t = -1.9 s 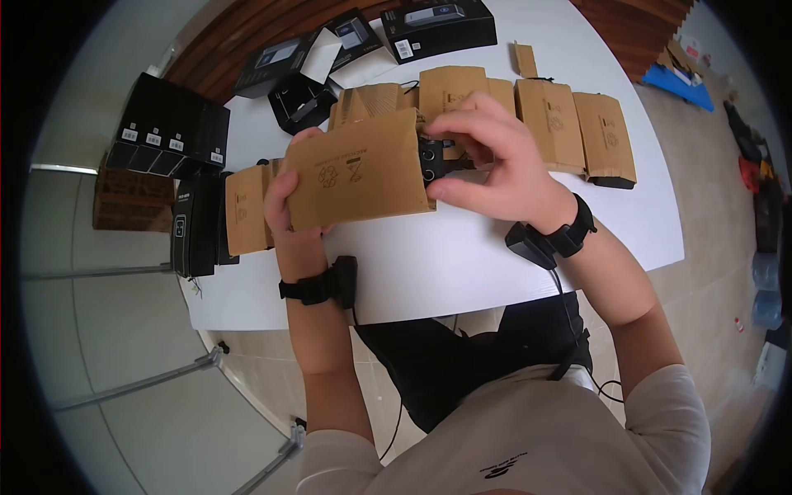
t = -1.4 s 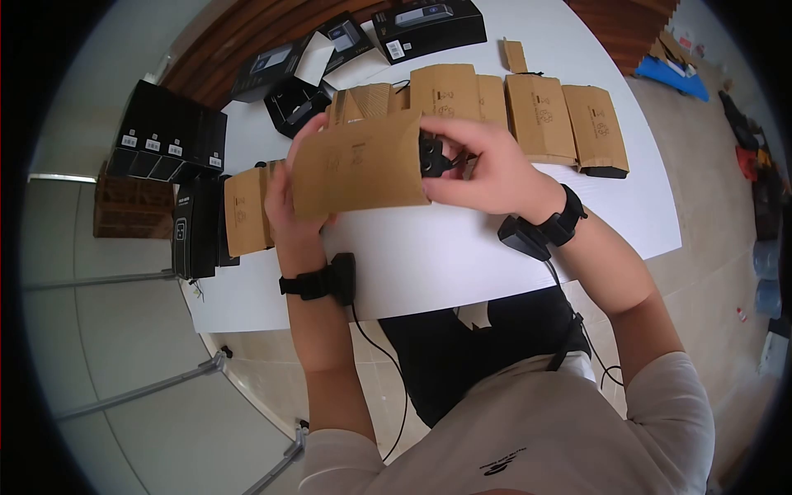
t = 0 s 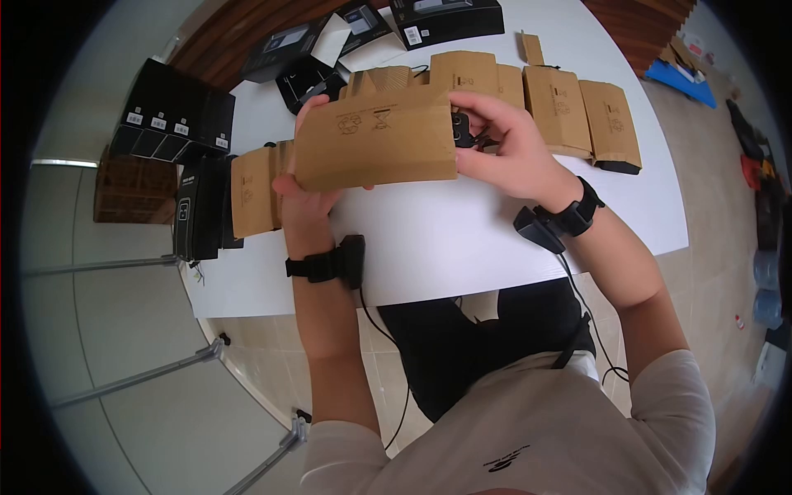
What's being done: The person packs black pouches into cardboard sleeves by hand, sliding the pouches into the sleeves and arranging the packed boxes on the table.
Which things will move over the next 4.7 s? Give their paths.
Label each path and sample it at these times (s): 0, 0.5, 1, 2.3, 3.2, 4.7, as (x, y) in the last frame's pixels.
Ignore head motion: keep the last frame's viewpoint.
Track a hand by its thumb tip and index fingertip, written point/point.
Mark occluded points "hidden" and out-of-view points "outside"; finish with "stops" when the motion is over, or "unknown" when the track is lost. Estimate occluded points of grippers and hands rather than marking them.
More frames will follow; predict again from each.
brown cardboard sleeve: (376, 140) (380, 145) (394, 134) (374, 136) (354, 118) (346, 112)
black pouch: (462, 129) (465, 127) hidden (447, 143) (443, 114) (432, 102)
left hand: (268, 196)/(327, 96) (279, 177)/(343, 99) (293, 183)/(351, 103) (317, 137)/(328, 89) (310, 134)/(296, 88) (295, 134)/(301, 91)
right hand: (449, 158)/(439, 103) (451, 156)/(441, 106) (462, 123)/(444, 95) (434, 179)/(434, 113) (461, 112)/(450, 93) (466, 104)/(448, 80)

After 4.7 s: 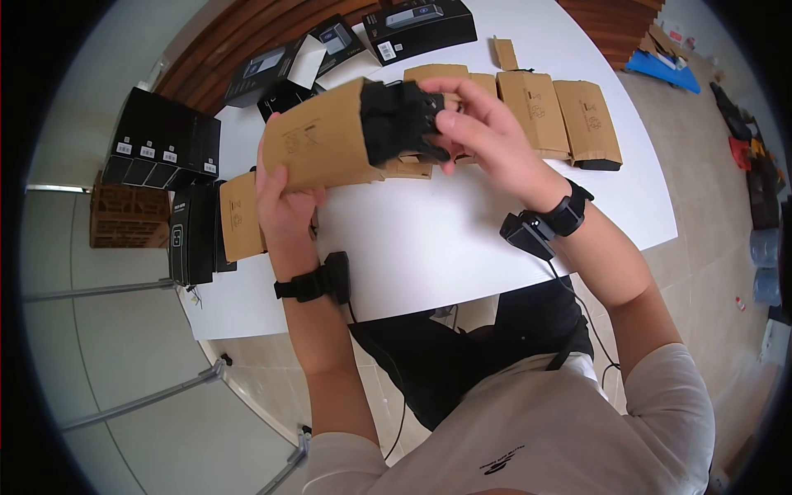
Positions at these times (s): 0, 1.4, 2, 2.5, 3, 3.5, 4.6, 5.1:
brown cardboard sleeve: (322, 136) (281, 131) (256, 152) (301, 120) (360, 110) (340, 114) (310, 131) (312, 129)
left hand: (274, 162)/(278, 118) (261, 149)/(249, 154) (245, 160)/(227, 176) (287, 159)/(268, 160) (376, 126)/(324, 145) (322, 127)/(302, 146) (281, 155)/(283, 174) (336, 152)/(294, 146)
right hand: (431, 121)/(414, 97) (440, 109)/(428, 98) (445, 105)/(434, 94) (431, 130)/(419, 112) (466, 88)/(463, 67) (451, 108)/(445, 93) stops

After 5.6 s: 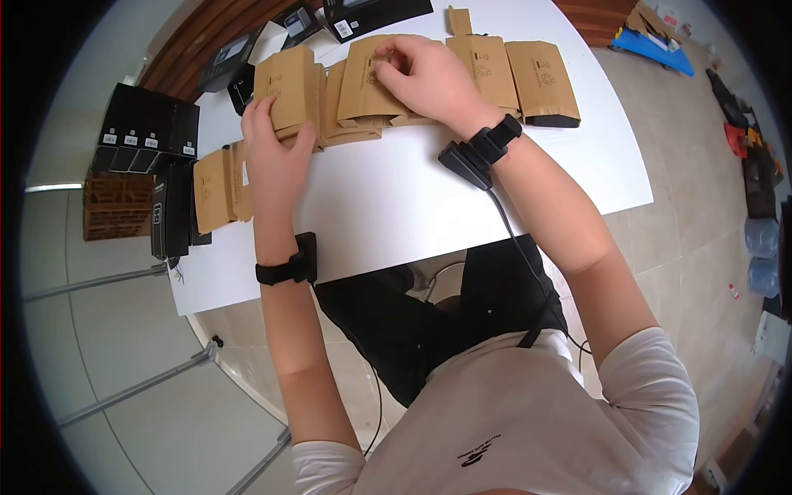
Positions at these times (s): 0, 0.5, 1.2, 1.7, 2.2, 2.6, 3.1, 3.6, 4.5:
brown cardboard sleeve: (542, 79) (542, 79) (542, 79) (542, 79) (568, 98) (570, 140) (527, 175) (333, 232) (348, 226)
black pouch: (552, 121) (552, 121) (552, 121) (552, 121) (604, 139) (608, 192) (473, 145) (385, 220) (407, 215)
left hand: (307, 123)/(273, 98) (288, 122)/(249, 104) (308, 224)/(306, 217) (311, 225)/(310, 219) (312, 225)/(308, 218) (313, 225)/(309, 218) (309, 231)/(307, 217) (293, 257)/(293, 212) (303, 250)/(301, 207)
right hand: (385, 67)/(383, 58) (384, 64)/(384, 56) (407, 39)/(410, 26) (545, 142)/(550, 110) (579, 150)/(606, 121) (587, 197)/(607, 137) (558, 251)/(562, 165) (380, 277)/(349, 203) (414, 248)/(403, 193)

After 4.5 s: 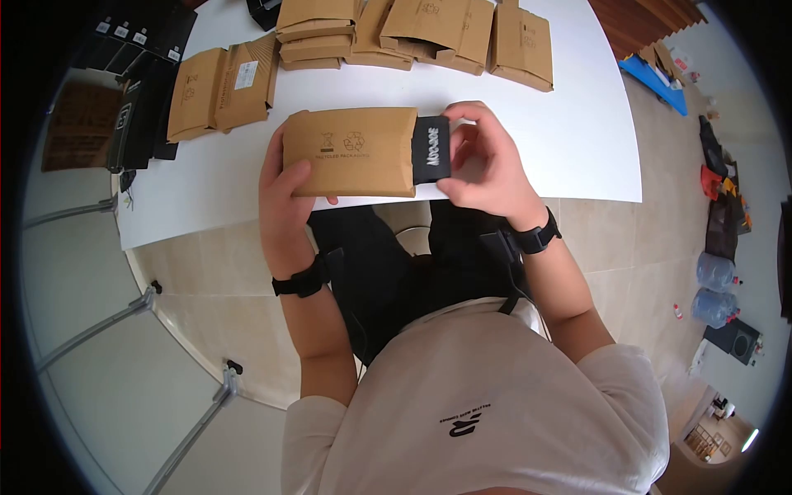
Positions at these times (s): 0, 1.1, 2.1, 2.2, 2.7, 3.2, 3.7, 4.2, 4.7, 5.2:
brown cardboard sleeve: (350, 152) (338, 129) (352, 160) (351, 158) (352, 159) (356, 151) (351, 153) (352, 148) (359, 152) (349, 145)
black pouch: (431, 148) (497, 120) (460, 184) (462, 179) (463, 183) (468, 177) (472, 172) (473, 165) (464, 181) (436, 141)
left hand: (304, 163)/(308, 117) (297, 159)/(280, 110) (309, 169)/(313, 113) (306, 170)/(318, 115) (309, 169)/(307, 107) (327, 171)/(318, 113) (308, 181)/(318, 121) (317, 181)/(316, 116) (324, 169)/(317, 110) (308, 160)/(281, 112)
right hand: (441, 181)/(445, 121) (524, 102)/(496, 82) (446, 156)/(433, 141) (452, 148)/(435, 135) (445, 152)/(431, 139) (450, 140)/(436, 133) (458, 139)/(439, 131) (465, 131)/(443, 127) (439, 140)/(426, 137) (452, 128)/(439, 112)

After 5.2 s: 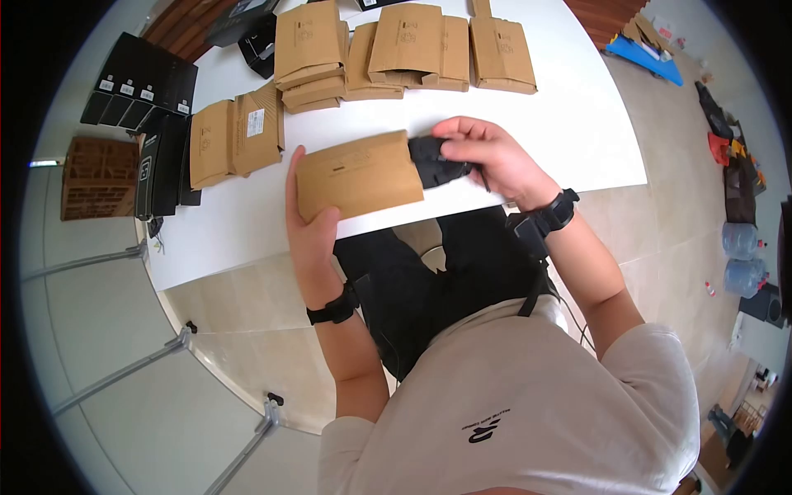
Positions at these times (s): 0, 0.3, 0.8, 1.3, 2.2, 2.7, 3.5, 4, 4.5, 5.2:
brown cardboard sleeve: (359, 176) (352, 176) (355, 173) (367, 176) (440, 137) (577, 62) (549, 54) (550, 54) (475, 34) hidden
black pouch: (436, 161) (425, 163) (423, 154) (420, 158) (542, 113) (592, 100) (558, 96) (563, 94) (491, 77) (494, 77)
left hand: (323, 195)/(292, 154) (327, 208)/(300, 151) (341, 202)/(306, 150) (353, 208)/(310, 150) (355, 216)/(318, 143) (352, 206)/(342, 156) (354, 202)/(343, 157) (353, 201)/(343, 158) stops
right hand: (446, 147)/(432, 134) (438, 147)/(428, 136) (443, 139)/(433, 138) (434, 158)/(423, 156) (483, 146)/(480, 112) (593, 70)/(604, 75) (541, 49)/(568, 31) (550, 74)/(578, 50) (465, 58)/(501, 20) (402, 89)/(388, 11)

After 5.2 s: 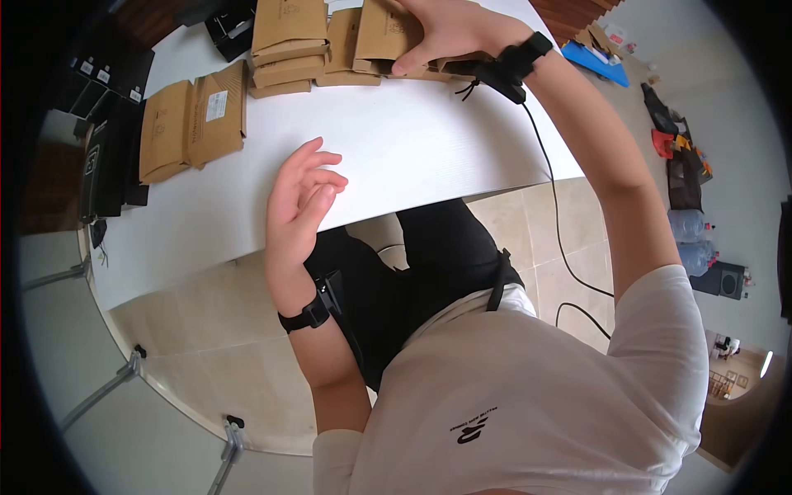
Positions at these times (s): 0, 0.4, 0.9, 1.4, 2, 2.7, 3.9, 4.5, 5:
brown cardboard sleeve: (384, 31) (394, 28) (339, 126) (321, 154) (329, 151) (325, 158) (304, 158) (290, 155) (299, 158)
black pouch: hidden hidden hidden hidden hidden hidden (376, 98) (375, 89) (393, 86)
left hand: (327, 186)/(321, 141) (327, 186)/(320, 140) (342, 162)/(304, 129) (271, 164)/(267, 140) (341, 193)/(275, 129) (330, 202)/(269, 143) (316, 187)/(250, 142) (299, 194)/(241, 143) (297, 189)/(244, 142)
right hand: (393, 71)/outside (403, 66)/outside (367, 186)/(355, 53) (385, 134)/(363, 94) (388, 121)/(368, 114) (387, 121)/(368, 103) (397, 117)/(376, 77) (395, 118)/(374, 70) (399, 110)/(367, 70)

